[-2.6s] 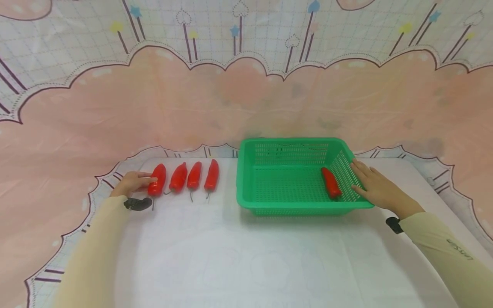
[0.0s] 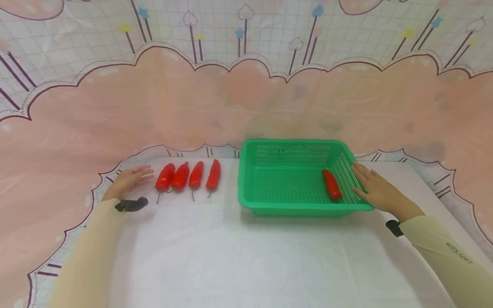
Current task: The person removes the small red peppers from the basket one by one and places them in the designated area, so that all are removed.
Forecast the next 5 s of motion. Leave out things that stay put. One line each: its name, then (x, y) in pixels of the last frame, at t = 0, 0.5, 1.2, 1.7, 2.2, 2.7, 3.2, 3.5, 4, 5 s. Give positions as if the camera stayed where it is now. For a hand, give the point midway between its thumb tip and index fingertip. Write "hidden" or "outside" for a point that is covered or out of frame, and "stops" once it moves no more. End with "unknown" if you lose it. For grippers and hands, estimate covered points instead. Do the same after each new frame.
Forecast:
left hand: (147, 168) (137, 161) (152, 153) (173, 147) (202, 145) (232, 140) (262, 138) (278, 136) (302, 139) (325, 154)

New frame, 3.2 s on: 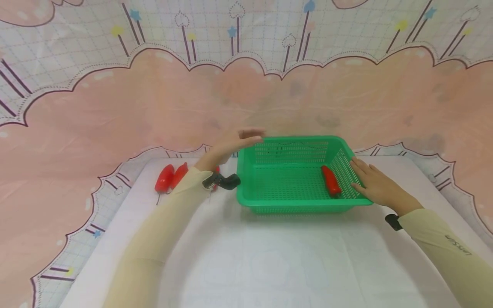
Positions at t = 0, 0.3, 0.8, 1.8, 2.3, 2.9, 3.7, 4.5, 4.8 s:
left hand: (258, 136) (274, 134) (298, 136) (322, 151) (324, 156) (323, 168) (319, 173) (321, 177) (322, 178)

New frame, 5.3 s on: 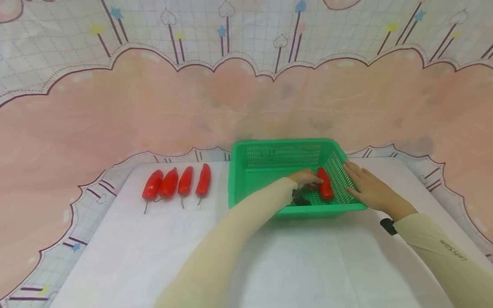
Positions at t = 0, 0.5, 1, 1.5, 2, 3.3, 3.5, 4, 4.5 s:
red pepper: (325, 185) (326, 183) (326, 180) (326, 179) (325, 177) (318, 173) (316, 172) (310, 167) (305, 163)
left hand: (318, 183) (319, 180) (319, 177) (318, 175) (317, 174) (309, 170) (308, 169) (302, 164) (296, 159)

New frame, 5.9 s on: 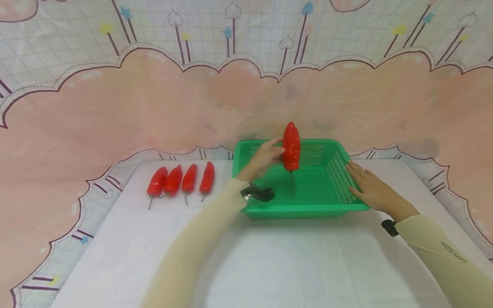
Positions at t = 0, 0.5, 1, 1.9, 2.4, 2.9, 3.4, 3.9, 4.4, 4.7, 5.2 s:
red pepper: (291, 147) (277, 145) (252, 145) (200, 149) (172, 151) (147, 154) (137, 163) (135, 168) (135, 173) (135, 176) (140, 178)
left hand: (280, 143) (265, 141) (240, 141) (190, 148) (163, 147) (140, 149) (126, 158) (124, 163) unknown

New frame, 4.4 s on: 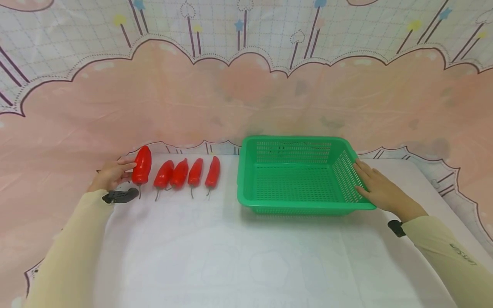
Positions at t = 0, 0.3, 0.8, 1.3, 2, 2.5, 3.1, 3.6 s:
red pepper: (143, 166) (142, 169) (147, 171) stops

